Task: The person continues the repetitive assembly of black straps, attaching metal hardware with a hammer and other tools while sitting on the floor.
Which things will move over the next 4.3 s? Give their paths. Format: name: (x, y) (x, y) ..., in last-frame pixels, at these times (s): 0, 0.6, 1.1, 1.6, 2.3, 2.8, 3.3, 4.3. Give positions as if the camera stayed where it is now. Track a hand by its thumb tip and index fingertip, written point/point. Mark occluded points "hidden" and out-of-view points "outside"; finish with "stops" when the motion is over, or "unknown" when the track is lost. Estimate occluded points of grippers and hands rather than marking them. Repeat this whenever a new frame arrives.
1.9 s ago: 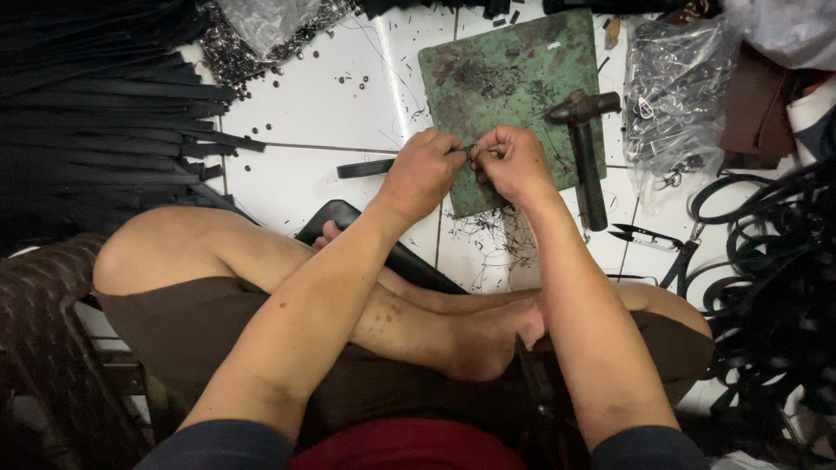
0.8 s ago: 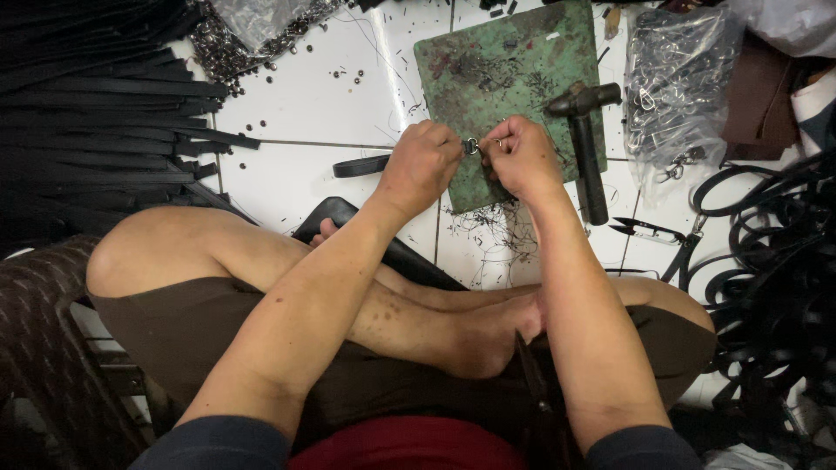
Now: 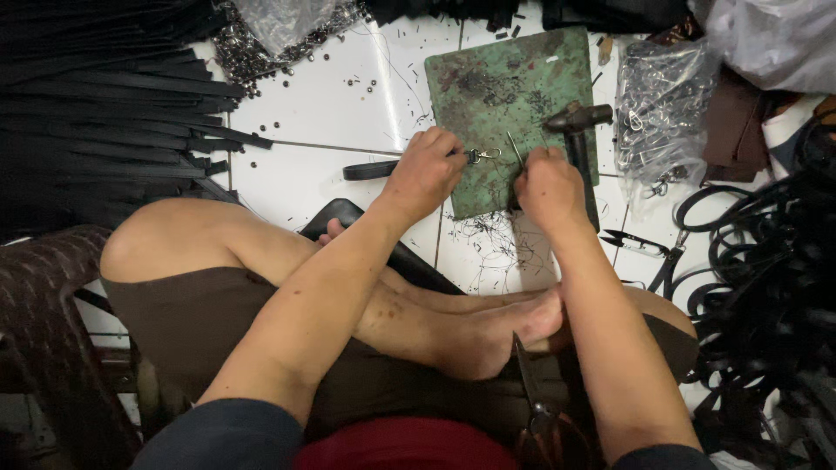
hammer: (580, 150) (580, 150) (580, 150) (580, 150) (580, 150) (580, 150) (580, 150) (531, 190)
thin metal punch: (515, 148) (543, 139) (549, 149) (504, 145) (495, 148) (489, 152) (485, 158) (479, 161)
left hand: (460, 167)/(458, 166) (463, 168)/(462, 167) (461, 169)/(462, 167) (460, 166)/(461, 164) (458, 166)/(456, 150) (466, 154)/(473, 134) (488, 157)/(491, 155) (460, 168)/(477, 165)
right hand: (526, 175)/(535, 167) (536, 167)/(520, 156) (527, 141)/(519, 128) (500, 142)/(495, 141) (488, 146)/(482, 148) (478, 154)/(476, 156) (511, 160)/(521, 138) (542, 224)/(538, 181)

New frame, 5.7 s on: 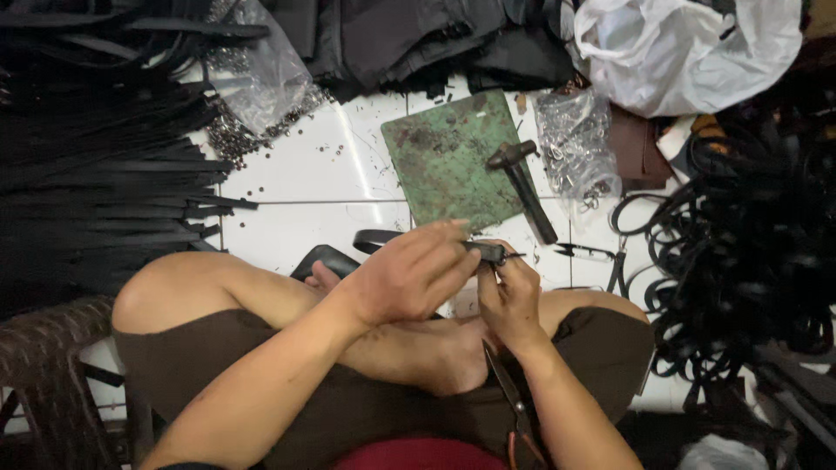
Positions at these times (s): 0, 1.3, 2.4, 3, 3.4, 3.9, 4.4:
black strap with metal clasp: (398, 240) outside hidden hidden hidden hidden hidden
black strap: hidden hidden hidden (376, 277) (455, 328) (476, 346) (473, 363)
thin metal punch: (499, 265) (493, 225) (487, 184) (486, 205) stops
orange-handled scissors: (516, 405) (516, 405) (516, 405) (516, 405) (516, 405) (516, 405) (497, 411)
left hand: (475, 269)/(478, 258) outside (123, 175)/(107, 162) (345, 284)/(354, 271) (397, 340)/(401, 327) (481, 354)/(489, 346) (474, 371)/(479, 372)
right hand: (478, 252)/(471, 264) (491, 241)/(485, 254) (486, 199)/(495, 195) (405, 276)/(410, 249) (515, 333)/(505, 306) (538, 378)/(542, 356) (510, 450)/(509, 389)

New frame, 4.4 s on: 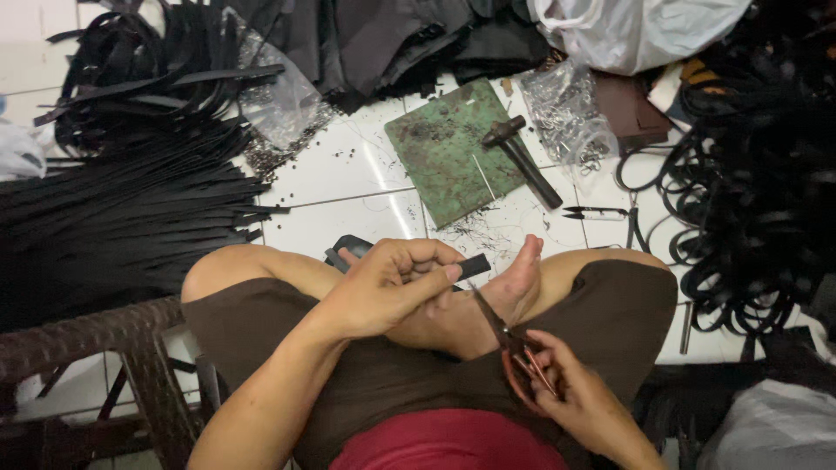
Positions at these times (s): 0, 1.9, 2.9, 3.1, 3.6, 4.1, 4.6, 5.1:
black strap: (460, 269) (465, 260) (452, 248) (458, 241) (386, 211) (287, 223) (331, 210) (419, 215)
orange-handled scissors: (509, 342) (528, 315) (619, 352) (604, 389) (596, 401) (585, 416) stops
left hand: (460, 272)/(468, 279) (463, 264)/(469, 263) (450, 252)/(454, 264) (453, 243)/(458, 249) (410, 232)/(432, 222) (77, 150)/(127, 141) (384, 185)/(389, 187) (428, 211)/(435, 222)
right hand: (535, 391)/(527, 336) (508, 338)/(520, 309) (603, 389)/(627, 352) (595, 428)/(622, 393) (451, 297)/(430, 311) (549, 227)/(532, 216) (595, 172)/(596, 169) (564, 175)/(567, 166)

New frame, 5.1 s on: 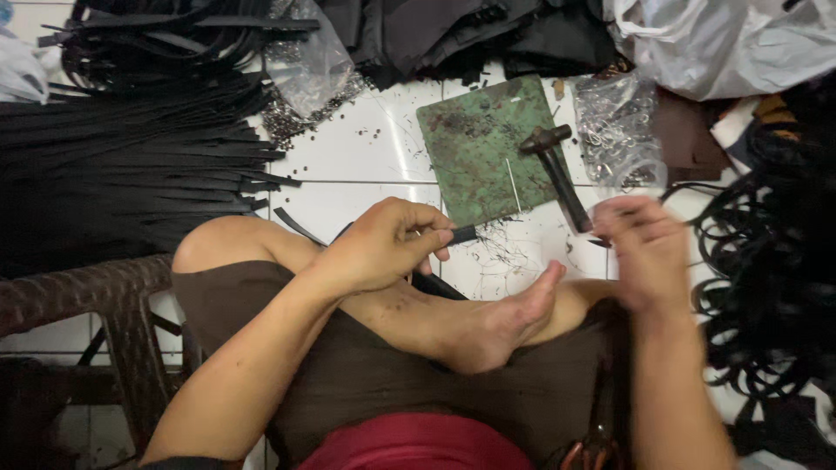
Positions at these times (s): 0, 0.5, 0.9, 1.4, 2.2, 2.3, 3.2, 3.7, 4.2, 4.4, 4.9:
black strap: (438, 239) (459, 291) (462, 301) (460, 300) (445, 302) (449, 291) (430, 169) (402, 179) (394, 181) stops
metal swivel clasp: (596, 222) (478, 299) (486, 312) (510, 305) (505, 301) (508, 294) (472, 176) stops
left hand: (449, 238)/(454, 249) (471, 295)/(476, 292) (482, 308)/(468, 303) (471, 305)/(479, 306) (465, 312)/(473, 310) (459, 298)/(463, 296) (414, 161)/(409, 145) (448, 179)/(450, 171) (455, 180)/(454, 177) stops
right hand: (603, 215)/(608, 204) (498, 286)/(490, 268) (498, 302)/(483, 295) (485, 303)/(484, 293) (490, 306)/(485, 301) (496, 294)/(492, 293) (466, 176)/(468, 178) (465, 176)/(471, 180) (474, 180)/(471, 182) (481, 183)/(475, 183) (471, 180)/(475, 181)

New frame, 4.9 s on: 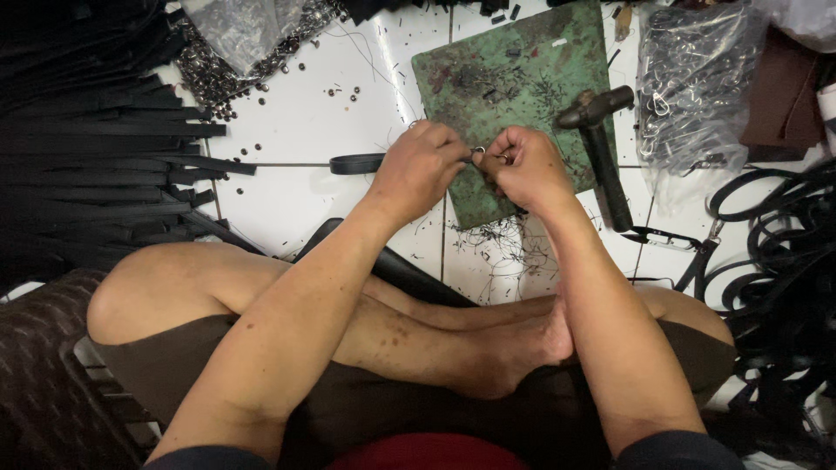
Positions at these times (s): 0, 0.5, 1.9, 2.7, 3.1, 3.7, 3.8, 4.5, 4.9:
thin metal punch: hidden hidden (531, 135) (553, 138) (540, 140) (506, 144) (506, 142) (487, 148) (484, 155)
left hand: (463, 161)/(462, 157) (463, 163)/(462, 165) (467, 164)/(463, 166) (465, 164)/(463, 149) (464, 167)/(461, 147) (464, 166)/(462, 148) (465, 167)/(463, 148) (484, 165)/(488, 145) (480, 165)/(487, 156)
right hand: (481, 162)/(485, 162) (499, 155)/(493, 159) (517, 145)/(523, 136) (553, 135)/(560, 98) (522, 140)/(512, 143) (496, 144)/(487, 145) (495, 144)/(486, 145) (481, 161)/(478, 157) (527, 143)/(537, 125)

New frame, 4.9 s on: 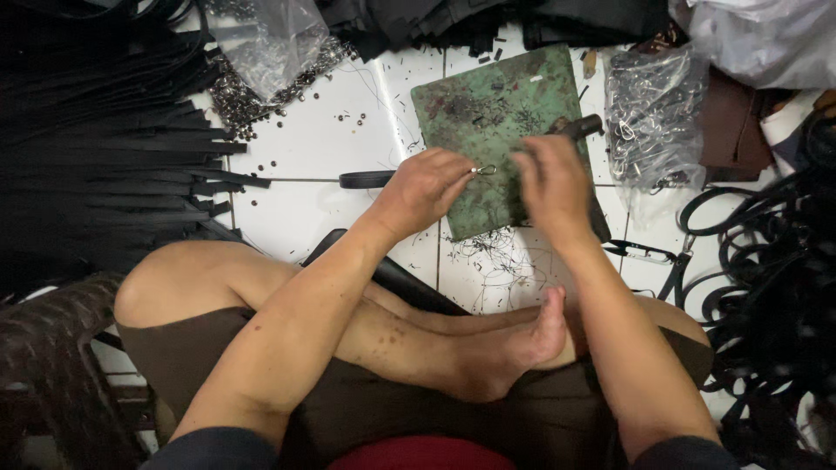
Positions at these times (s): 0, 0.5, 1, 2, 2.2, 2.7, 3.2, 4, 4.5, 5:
black strap: (384, 179) (382, 181) (383, 182) (401, 208) (428, 262) (491, 355) (504, 355) (482, 425) (509, 439) outside
hammer: (585, 163) (557, 166) (557, 201) (581, 174) stops
thin metal punch: (473, 171) (472, 173) (471, 175) (496, 215) hidden hidden hidden outside outside outside
metal swivel clasp: (486, 170) (485, 172) (484, 174) (547, 245) (566, 267) (557, 352) (534, 342) hidden hidden hidden
left hand: (469, 175)/(475, 168) (468, 177)/(473, 176) (466, 182)/(474, 177) (485, 207)/(479, 208) (521, 283)/(506, 288) (523, 427)/(538, 384) (500, 393)/(510, 364) (493, 426)/(497, 388) (505, 464)/(502, 420) outside/(503, 458)
right hand: (510, 160)/(519, 144) (562, 183)/(553, 196) (543, 221)/(530, 220) (496, 231)/(500, 225) (512, 271)/(515, 293) (510, 332)/(501, 331) (528, 334)/(516, 330) (521, 423)/(518, 412) (542, 453)/(539, 423) outside/(505, 465)

